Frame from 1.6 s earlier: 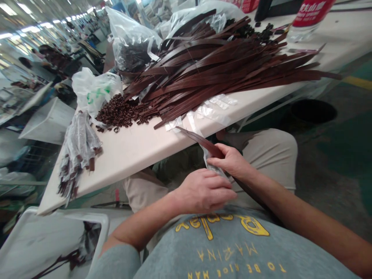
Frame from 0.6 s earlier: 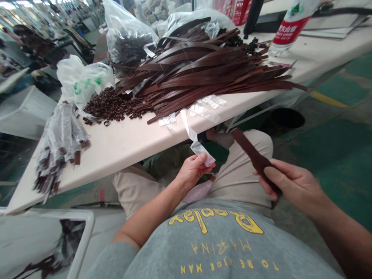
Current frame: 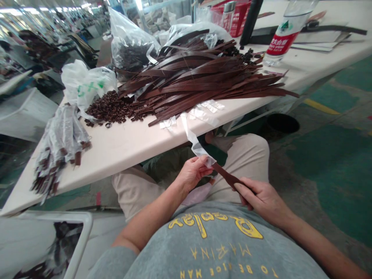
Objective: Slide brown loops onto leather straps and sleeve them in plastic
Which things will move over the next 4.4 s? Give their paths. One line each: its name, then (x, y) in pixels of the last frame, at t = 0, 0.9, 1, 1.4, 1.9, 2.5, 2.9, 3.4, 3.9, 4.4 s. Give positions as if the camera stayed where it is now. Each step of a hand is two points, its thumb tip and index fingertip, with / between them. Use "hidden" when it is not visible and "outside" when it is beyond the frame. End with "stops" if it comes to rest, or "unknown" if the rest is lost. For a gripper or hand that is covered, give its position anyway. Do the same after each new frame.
brown leather strap: (250, 200) (227, 171) (225, 169) (229, 174) (232, 177) (223, 170) (221, 170) (222, 173) (226, 187) (233, 183)
clear plastic sleeve: (195, 143) (205, 144) (204, 145) (214, 148) (209, 150) (197, 143) (196, 144) (203, 157) (205, 164) (213, 169)
right hand: (234, 185)/(234, 195) (217, 167)/(218, 177) (217, 167)/(217, 176) (230, 174)/(227, 180) (232, 183)/(229, 187) (223, 175)/(222, 180) (221, 175)/(221, 181) (221, 176)/(224, 183) (212, 175)/(211, 176) (232, 184)/(237, 189)

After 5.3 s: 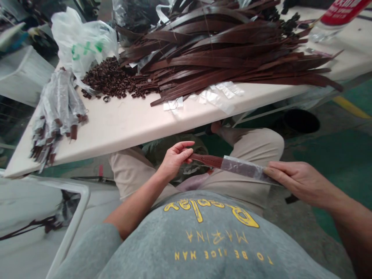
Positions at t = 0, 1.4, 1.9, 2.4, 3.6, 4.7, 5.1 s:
brown leather strap: (262, 174) (245, 169) (224, 160) (208, 154) (251, 166) (232, 166) (232, 169)
clear plastic sleeve: (250, 170) (251, 169) hidden hidden (265, 171) (268, 180) (268, 186)
small brown loop: hidden hidden hidden (132, 92) (198, 149) (192, 150) (190, 151)
left hand: (194, 150)/(193, 144) (202, 163)/(205, 157) (187, 139)/(187, 138) (135, 96)/(138, 93) (199, 153)/(196, 147) (191, 152)/(190, 147) (191, 154)/(190, 149)
right hand: (264, 170)/(277, 183) (206, 160)/(204, 160) unknown

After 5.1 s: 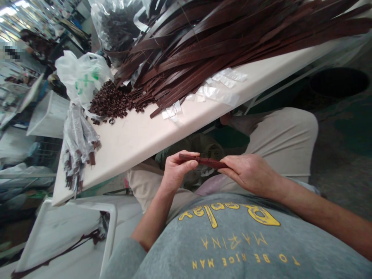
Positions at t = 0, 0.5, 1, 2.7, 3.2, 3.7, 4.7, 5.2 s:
brown leather strap: (250, 171) (251, 172) (234, 164) outside hidden hidden hidden hidden
clear plastic sleeve: (303, 187) (294, 180) (224, 162) outside hidden hidden hidden hidden
small brown loop: (198, 159) (209, 162) (199, 157) hidden hidden hidden hidden hidden
brown leather strap: hidden hidden hidden hidden hidden hidden (217, 126) (234, 147)
left hand: (199, 162)/(197, 155) (211, 166)/(207, 159) (200, 162)/(197, 155) outside unknown
right hand: (218, 167)/(223, 170) (213, 168)/(220, 167) (221, 173)/(216, 153) unknown

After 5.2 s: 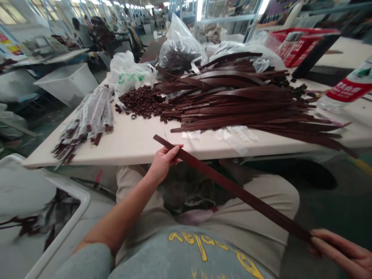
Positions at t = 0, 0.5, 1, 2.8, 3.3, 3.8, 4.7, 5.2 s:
brown leather strap: (238, 190) (243, 203) (246, 211) hidden hidden hidden (259, 221) (249, 217)
small brown loop: hidden hidden hidden hidden hidden (156, 118) (209, 186) (199, 182)
left hand: (181, 147)/(182, 147) (196, 182)/(206, 181) (205, 187)/(208, 192) (193, 183)/(192, 179) (145, 117)/(146, 116) (157, 115)/(158, 119) (209, 188)/(208, 181) (201, 181)/(199, 177)

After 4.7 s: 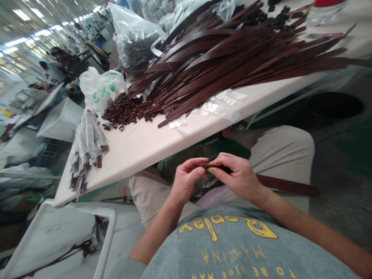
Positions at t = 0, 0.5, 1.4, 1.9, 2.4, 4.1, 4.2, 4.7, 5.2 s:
brown leather strap: (263, 181) (255, 179) (245, 178) (245, 182) (246, 184) (342, 155) (317, 164) (284, 162) (236, 140)
small brown loop: (205, 165) (196, 165) (195, 163) (205, 171) (218, 177) hidden hidden hidden hidden
clear plastic sleeve: hidden hidden hidden hidden hidden (212, 107) (213, 106) (212, 112) (203, 136)
left hand: (205, 167)/(205, 161) (197, 163)/(196, 160) (195, 163)/(194, 159) (205, 174)/(204, 167) (219, 181)/(216, 175) (228, 130)/(232, 113) (227, 124)/(231, 118) (218, 122)/(220, 122) (211, 158)/(218, 157)
right hand: (209, 167)/(209, 170) (209, 171)/(210, 169) (220, 176)/(220, 174) (223, 178)/(230, 185) (217, 180)/(225, 187) (327, 146)/(321, 155) (302, 150)/(294, 157) (273, 148)/(266, 152) (223, 145)/(223, 146)

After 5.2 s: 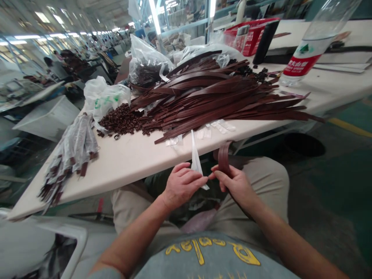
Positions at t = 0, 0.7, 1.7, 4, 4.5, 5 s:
brown leather strap: (225, 167) (219, 176) hidden (239, 215) (231, 203) (228, 209)
clear plastic sleeve: (196, 159) (200, 173) (193, 166) (212, 173) (204, 169) (206, 184)
left hand: (201, 181)/(208, 181) (210, 199)/(212, 201) (198, 172)/(204, 177) (236, 221)/(232, 208) (225, 205)/(226, 190) (222, 212)/(223, 195)
right hand: (213, 170)/(213, 170) (202, 177)/(204, 170) unknown

